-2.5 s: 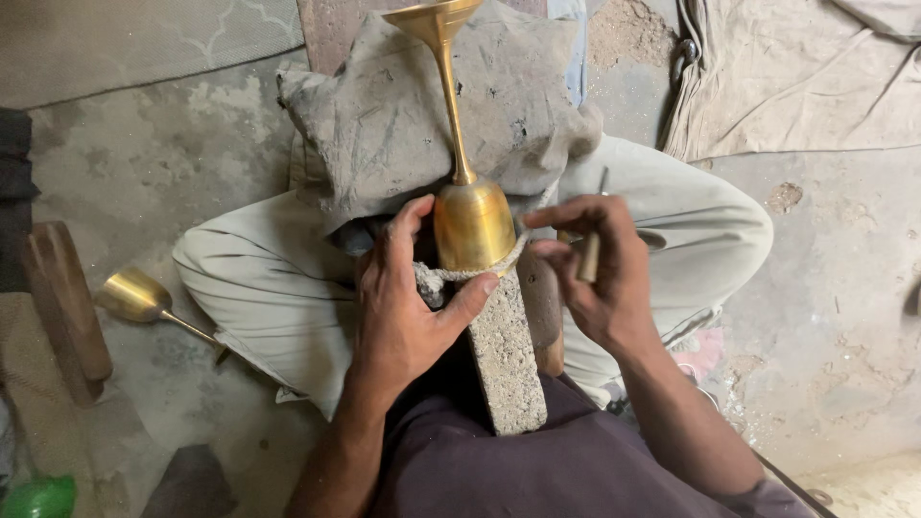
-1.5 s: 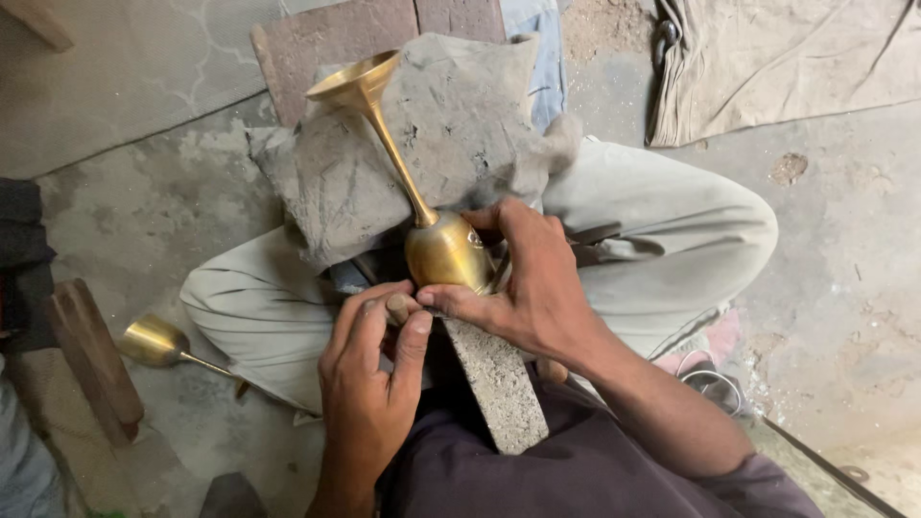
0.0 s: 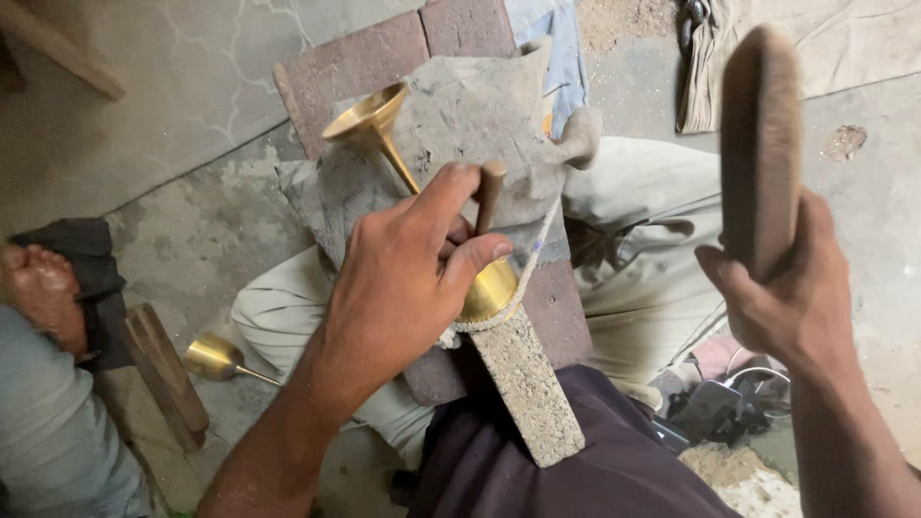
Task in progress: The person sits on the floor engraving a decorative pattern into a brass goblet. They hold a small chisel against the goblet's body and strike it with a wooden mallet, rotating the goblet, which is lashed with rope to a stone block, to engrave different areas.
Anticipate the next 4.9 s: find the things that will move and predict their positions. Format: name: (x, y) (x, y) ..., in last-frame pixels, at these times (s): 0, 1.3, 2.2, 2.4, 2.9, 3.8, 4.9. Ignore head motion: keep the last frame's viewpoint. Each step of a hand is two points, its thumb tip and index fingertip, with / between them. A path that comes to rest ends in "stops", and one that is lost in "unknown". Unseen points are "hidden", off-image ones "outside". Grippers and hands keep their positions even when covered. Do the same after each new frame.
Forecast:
small chisel: (486, 201) (490, 212) (492, 242) (507, 233) (533, 267) (354, 290) (497, 232)
wooden mallet bar: (760, 180) (678, 131) (673, 180) (673, 162) (690, 255) (547, 272) (757, 192)
left hand: (511, 243)/(481, 182) (507, 253)/(478, 205) (505, 273)/(486, 216) (513, 278)/(497, 219) (505, 285)/(528, 249) (389, 296)/(368, 279) (525, 257)/(499, 205)
right hand: (713, 262)/(776, 198) (710, 163)/(702, 94) (753, 183)/(742, 134) (763, 188)/(761, 142) (766, 241)/(797, 216) (548, 303)/(595, 241) (698, 262)/(727, 196)

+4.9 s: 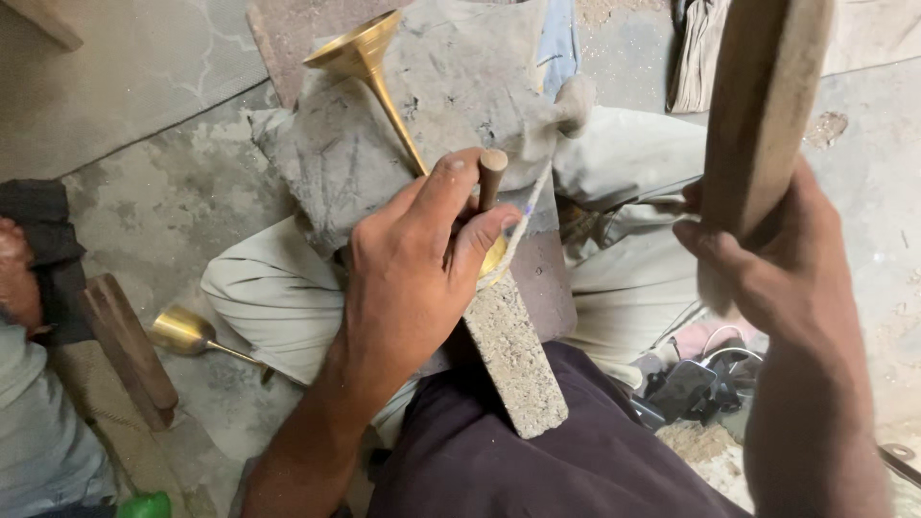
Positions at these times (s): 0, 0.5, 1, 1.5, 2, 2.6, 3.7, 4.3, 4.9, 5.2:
small chisel: (488, 184) (508, 193) (522, 183) (563, 184) (582, 205) (589, 231) (541, 263) (424, 276) (326, 287) (373, 279)
wooden mallet bar: (760, 144) (694, 121) (754, 114) (687, 173) (713, 196) (788, 219) (869, 265) (636, 276) (692, 255) (587, 286)
left hand: (516, 212)/(491, 153) (522, 215)/(501, 170) (535, 224)/(519, 168) (541, 217)/(549, 171) (541, 210)/(556, 195) (536, 232)/(560, 220) (515, 259)/(541, 235) (476, 286)/(464, 251) (360, 285)/(340, 273) (405, 295)/(391, 278)
right hand: (689, 231)/(720, 164) (753, 142)/(775, 63) (754, 147)/(764, 82) (709, 218)/(736, 153) (699, 236)/(735, 183) (705, 264)/(772, 216) (785, 288)/(820, 261) (764, 265)/(726, 227) (659, 279)/(708, 259) (596, 243)/(620, 207)

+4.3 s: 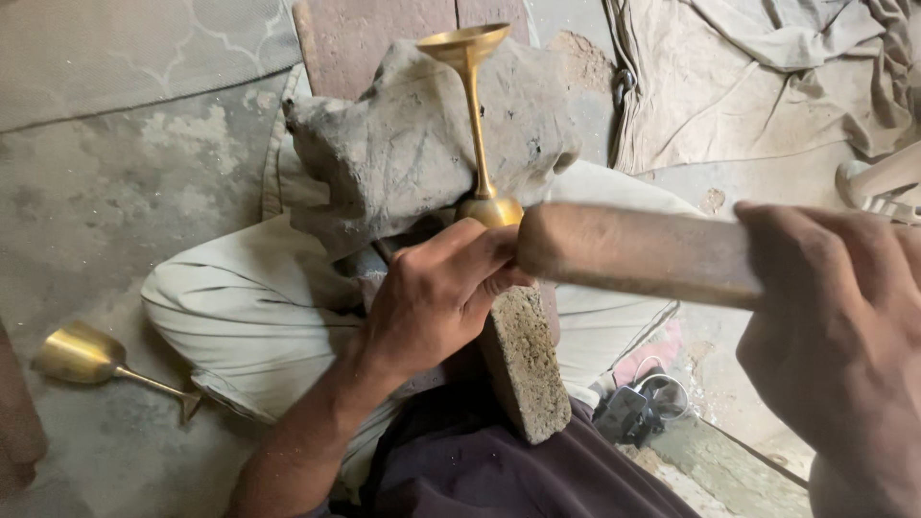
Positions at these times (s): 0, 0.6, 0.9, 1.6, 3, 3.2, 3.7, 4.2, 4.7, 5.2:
small chisel: (476, 267) (367, 276) (409, 274) (431, 280) (411, 218) (411, 218) (421, 204) (428, 193) (450, 205) (460, 210)
wooden mallet bar: (691, 259) (649, 282) (579, 300) hidden hidden (447, 3) (480, 30) (522, 18) (547, 42) (610, 35)
left hand: (526, 278)/(518, 244) (405, 275)/(381, 263) (441, 290)/(426, 273) (457, 297)/(440, 276) (447, 218)/(426, 220) (446, 215)/(427, 223) (455, 203)/(435, 214) (465, 196)/(439, 205) (482, 206)/(455, 215) (494, 212)/(462, 218)
right hand: (775, 255)/(756, 222) (622, 302)/(656, 287) (591, 260)/(606, 233) (529, 205)/(512, 188) unknown

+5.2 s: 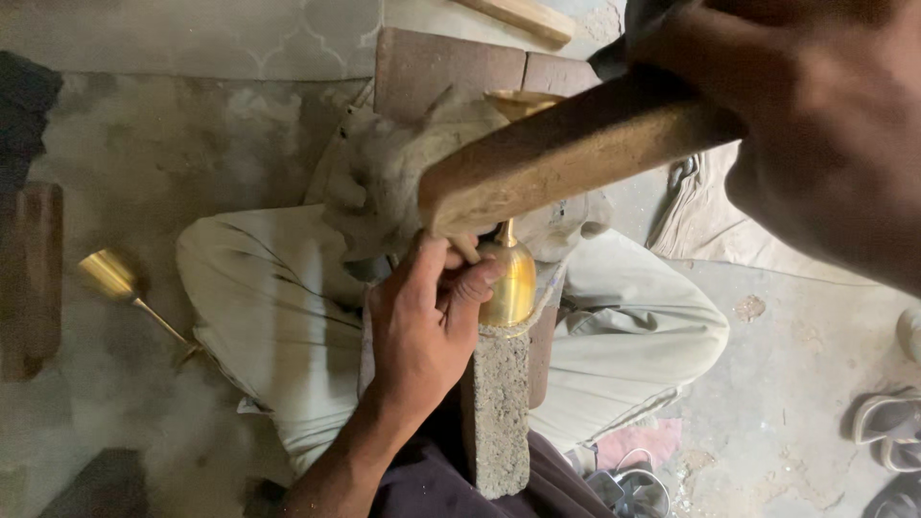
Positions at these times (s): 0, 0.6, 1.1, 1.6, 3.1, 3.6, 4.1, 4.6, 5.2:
small chisel: (466, 249) (456, 258) (450, 261) (454, 271) (439, 323) hidden hidden hidden hidden
wooden mallet bar: (626, 132) (582, 128) (614, 141) (598, 164) (476, 98) (467, 111) (449, 130) (444, 153) (436, 144)
left hand: (496, 260)/(468, 257) (489, 270)/(462, 268) (487, 269)/(459, 263) (491, 278)/(463, 266) (450, 349)/(443, 308) (337, 287)/(333, 249) (322, 196)/(315, 161) (352, 159)/(343, 128) (325, 182)/(322, 165)
right hand: (720, 68)/(631, 33) (710, 117)/(674, 82) (718, 110)/(704, 74) (724, 171)/(673, 117) (508, 132)/(524, 90) (453, 146)/(500, 110) (456, 136)/(489, 106) (469, 141)/(476, 119) (483, 128)/(487, 121)

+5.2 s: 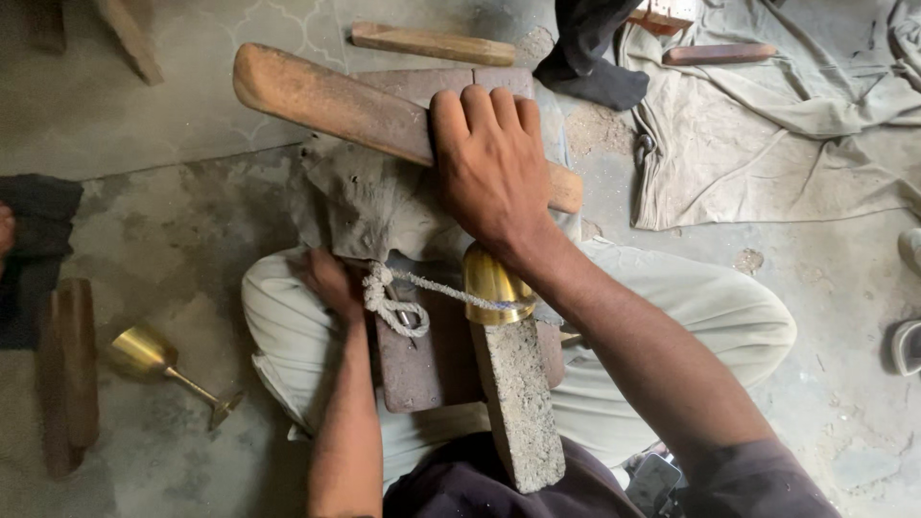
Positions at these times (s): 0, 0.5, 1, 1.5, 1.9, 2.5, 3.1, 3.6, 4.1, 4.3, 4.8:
small chisel: hidden (340, 330) (484, 316) (457, 295) (428, 270) (473, 248) (464, 274) (462, 272) (475, 299) hidden hidden
wooden mallet bar: (403, 129) (410, 131) (439, 140) (428, 114) (621, 119) (647, 111) (590, 125) (592, 126) (621, 153) (616, 161) (672, 185)
knotted white rope: (439, 289) (439, 289) (450, 290) (481, 314) (498, 322) stops
left hand: (321, 205)/(316, 194) (361, 282)/(348, 273) (509, 322)/(485, 294) (482, 311)/(458, 288) (460, 281)/(441, 265) (506, 260)/(481, 248) (498, 278)/(472, 279) (503, 276)/(474, 275) (507, 284)/(480, 295) (505, 284)/(484, 280) (506, 303)/(487, 284)
right hand: (439, 109)/(440, 101) (447, 119)/(440, 83) (441, 117)/(440, 90) (487, 125)/(472, 87) (633, 199)/(652, 120) (693, 148)/(686, 94) (642, 119)/(613, 78) (642, 110)/(614, 76) (656, 128)/(627, 107) (687, 150)/(647, 109) (701, 163)/(677, 132)

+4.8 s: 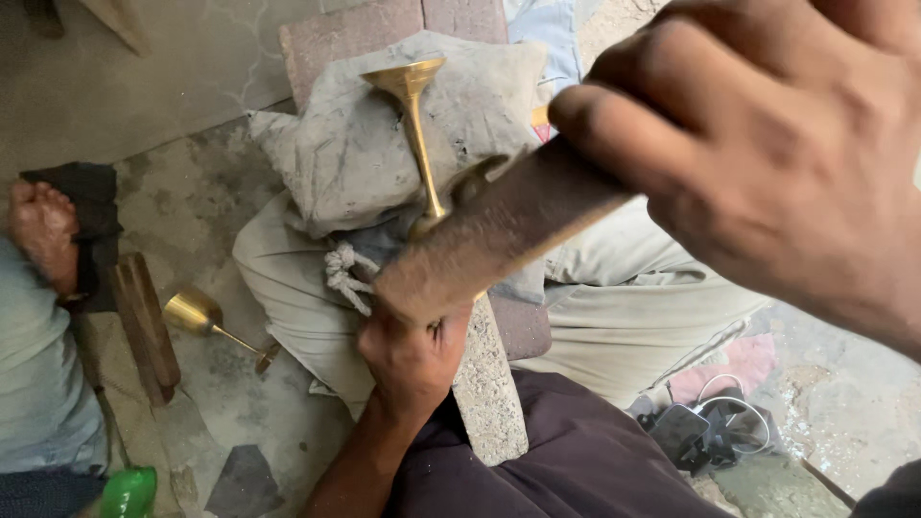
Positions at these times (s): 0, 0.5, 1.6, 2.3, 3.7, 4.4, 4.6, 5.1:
brass goblet: (433, 213) (433, 213) (433, 227) (433, 122) stops
small chisel: hidden hidden (408, 297) (342, 287) (494, 157) (490, 163) (489, 166) (503, 180)
wooden mallet bar: (554, 201) (622, 196) (555, 354) (555, 354) (738, 119) (634, 139) (634, 141) (639, 172)
left hand: (461, 289)/(433, 272) (462, 289)/(440, 271) (432, 318)/(412, 288) (372, 296)/(354, 278) (506, 195)/(480, 159) (502, 200)/(476, 163) (499, 204)/(475, 166) (507, 214)/(487, 180)
right hand: (652, 133)/(600, 101) (719, 154)/(666, 102) (444, 270)/(453, 228) (448, 489)/(447, 377) (674, 173)/(709, 138) (665, 153)/(648, 106) (672, 150)/(661, 106) (669, 186)/(658, 138)

